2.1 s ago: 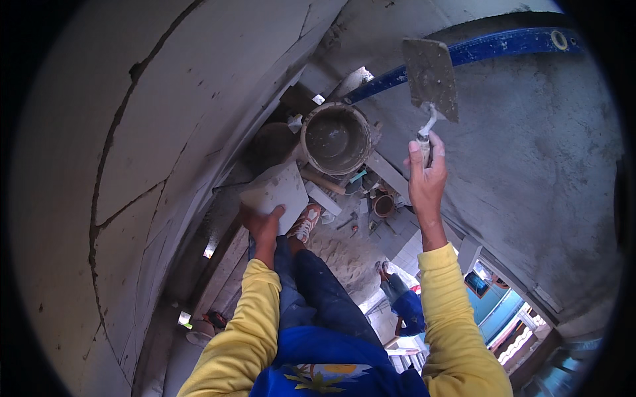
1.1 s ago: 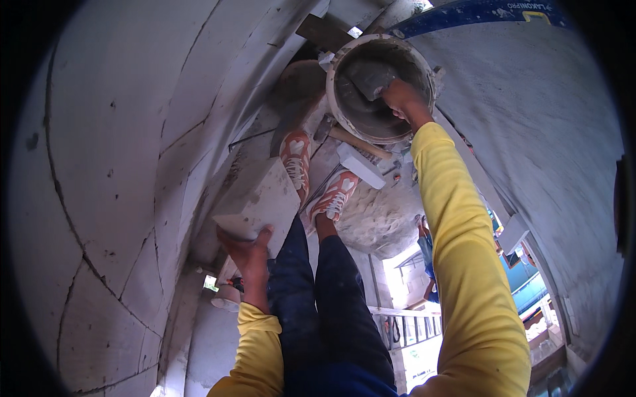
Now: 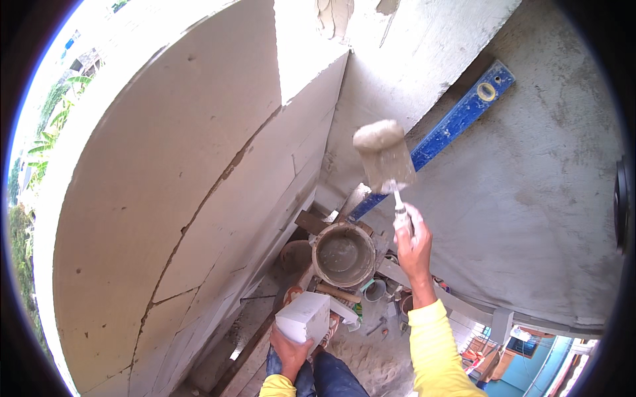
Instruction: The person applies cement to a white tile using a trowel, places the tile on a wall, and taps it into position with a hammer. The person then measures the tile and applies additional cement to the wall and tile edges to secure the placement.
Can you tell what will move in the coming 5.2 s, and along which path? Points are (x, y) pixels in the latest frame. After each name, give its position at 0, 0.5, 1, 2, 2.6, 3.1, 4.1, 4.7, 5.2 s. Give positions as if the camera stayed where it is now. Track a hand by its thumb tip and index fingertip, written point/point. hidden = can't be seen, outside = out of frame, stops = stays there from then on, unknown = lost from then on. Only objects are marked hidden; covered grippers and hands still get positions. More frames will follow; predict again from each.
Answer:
metal trowel with wooden handle: (391, 174) (356, 67) (336, 52) (330, 71) (342, 67) (334, 108) (352, 262) (339, 256) (340, 255)
thick white block: (304, 318) (308, 327) (306, 327) (306, 329) (308, 330) (308, 331) (280, 309) (283, 296) (285, 291)
left hand: (311, 341)/(276, 323) (314, 346)/(284, 328) (313, 346)/(280, 328) (311, 347)/(279, 328) (314, 347)/(281, 329) (315, 346)/(282, 329) (287, 325)/(255, 312) (264, 302)/(278, 309) (267, 298)/(280, 303)
right hand: (397, 223)/(401, 208) (369, 117)/(374, 97) (358, 111)/(363, 89) (357, 121)/(356, 96) (366, 127)/(370, 101) (356, 159)/(357, 133) (362, 272)/(364, 272) (340, 262)/(342, 260) (350, 267)/(358, 262)

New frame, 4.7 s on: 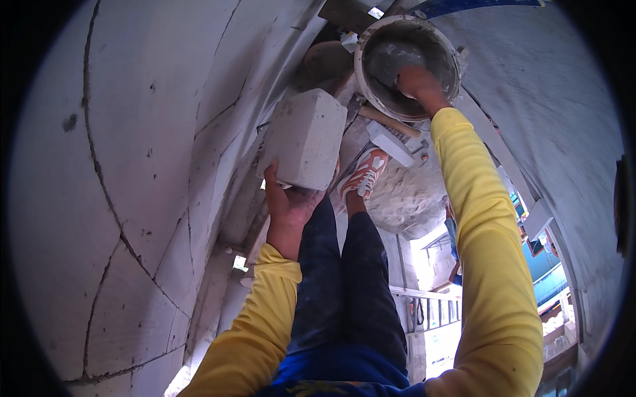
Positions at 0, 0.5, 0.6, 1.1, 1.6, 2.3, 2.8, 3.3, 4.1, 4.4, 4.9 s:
metal trowel with wooden handle: (397, 67) (399, 67) (403, 66) (408, 104) (451, 139) (432, 95) (426, 112) (414, 132) (439, 103) (408, 148) (425, 63)
thick white block: (304, 139) (307, 132) (311, 129) (351, 127) (361, 133) (378, 163) (354, 135) (348, 140) (342, 131) (350, 131) (339, 111)
left hand: (272, 160)/(298, 159) (275, 154)/(301, 151) (278, 152)/(304, 148) (309, 148)/(338, 142) (316, 164)/(351, 153) (360, 189)/(379, 189) (316, 162)/(337, 160) (319, 160)/(337, 160) (338, 185)/(279, 137) (348, 185)/(292, 131) (336, 157)/(294, 109)
right hand: (399, 77)/(401, 75) (416, 90)/(427, 83) (422, 95)/(432, 88) (419, 150)/(432, 138) (428, 177)/(439, 170) (429, 126)/(395, 112) (425, 145)/(421, 143) (425, 165)/(429, 157) (436, 158)/(445, 142) (415, 186)/(427, 173) (436, 88)/(435, 85)

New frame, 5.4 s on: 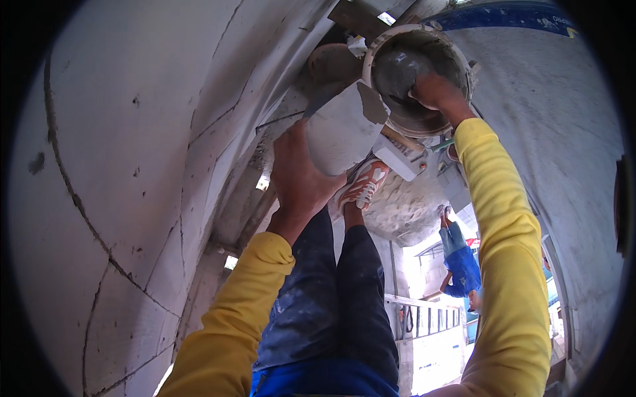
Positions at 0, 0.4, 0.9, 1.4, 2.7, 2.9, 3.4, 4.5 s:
metal trowel with wooden handle: (405, 79) (415, 82) (437, 123) (437, 156) (436, 176) (451, 165) (442, 166) (416, 171)
thick white block: (344, 127) (347, 124) (380, 123) (383, 122) (386, 152) (384, 144) (377, 143) (321, 159)
left hand: (338, 168)/(306, 119) (338, 166)/(309, 111) (364, 166)/(344, 103) (370, 169)/(333, 108) (366, 189)/(357, 133) (366, 191)/(342, 127) (363, 192)/(333, 128) (251, 187)/(270, 156)
right hand: (418, 94)/(421, 85) (443, 112)/(445, 96) (434, 174)/(448, 157) (426, 215)/(445, 206) (427, 240)/(448, 216) (433, 228)/(453, 208) (424, 228)/(445, 210) (393, 219)/(413, 203)

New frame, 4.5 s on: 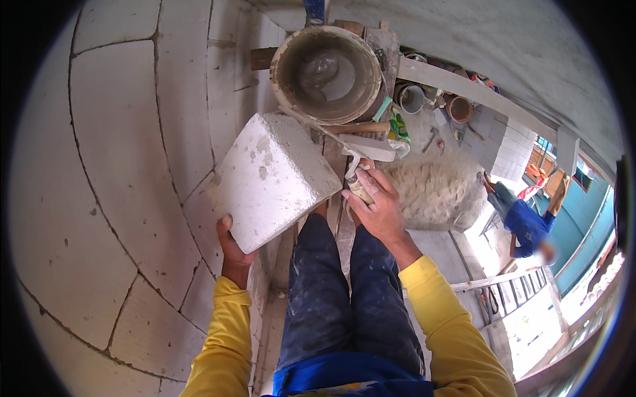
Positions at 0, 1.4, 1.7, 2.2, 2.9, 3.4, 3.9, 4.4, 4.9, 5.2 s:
metal trowel with wooden handle: (343, 147) (459, 251) (458, 234) (464, 250) (469, 251) (466, 248) (460, 230) (463, 222) (455, 188) (456, 185)
right hand: (348, 197)/(357, 174) (440, 258)/(452, 250) (437, 258)/(449, 243) (448, 269)/(456, 255) (443, 276)/(451, 262) (436, 273)/(446, 257) (430, 257)/(438, 243) (433, 254)/(443, 238) (428, 232)/(442, 214) (428, 247)/(440, 219)

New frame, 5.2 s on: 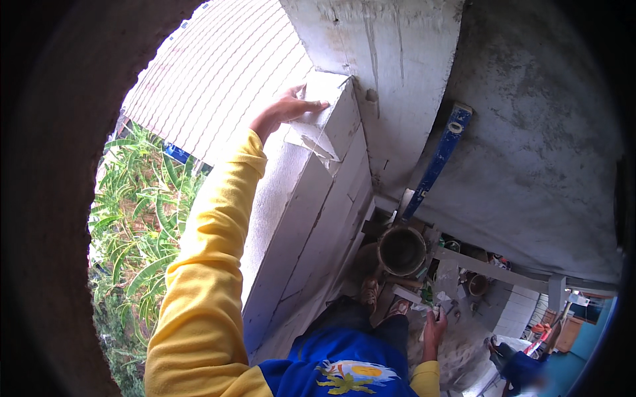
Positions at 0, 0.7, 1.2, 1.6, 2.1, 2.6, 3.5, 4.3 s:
metal trowel with wooden handle: (444, 291) (420, 178) (403, 165) (404, 168) (413, 174) (376, 183) (413, 273) (414, 349)
left hand: (333, 105)/(308, 87) (335, 105)/(306, 86) (335, 104)/(309, 86) (331, 105)/(307, 84) (331, 104)/(308, 84) (328, 104)/(306, 84) (318, 93)/(291, 71) (397, 284)/(387, 293)
right hand: (432, 310)/(438, 306) (380, 185)/(389, 177) (365, 169)/(373, 162) (365, 170)/(374, 162) (377, 180)/(382, 177) (374, 200)/(369, 209) (411, 284)/(402, 291) (411, 358)/(403, 356)

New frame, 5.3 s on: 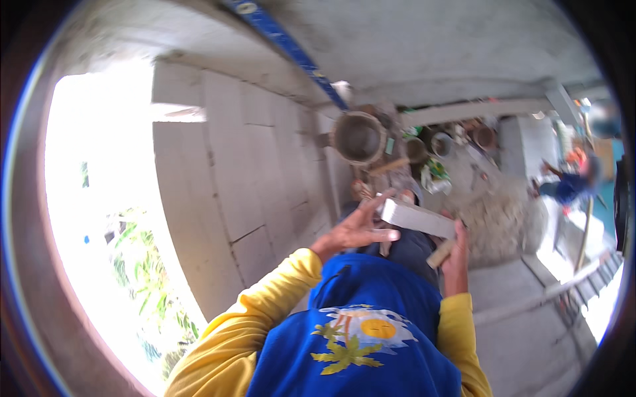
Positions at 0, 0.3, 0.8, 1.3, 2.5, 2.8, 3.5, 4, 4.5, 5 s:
metal trowel with wooden handle: (459, 228) (437, 187) (474, 208) (479, 217) (467, 223) (469, 221) (440, 190) (372, 141) (349, 139) (352, 140)
thin white block slice: (417, 218) (366, 188) (119, 124) (155, 115) (187, 121) (170, 121) (130, 149) (345, 192) (378, 184) (379, 185)
left hand: (398, 232)/(396, 196) (325, 204)/(307, 171) (90, 128)/(83, 130) (129, 109)/(118, 111) (164, 113)/(139, 121) (140, 114)/(118, 119) (85, 166)/(83, 150) (331, 184)/(319, 177) (362, 176)/(344, 164) (364, 179)/(347, 165)
right hand: (460, 221)/(444, 214) (444, 208)/(425, 185) (462, 215)/(460, 211) (462, 224)/(462, 221) (452, 228)/(451, 228) (452, 227)/(452, 226) (432, 206)/(442, 208) (380, 145)/(383, 145) (358, 145)/(358, 143) (362, 141)/(358, 138)

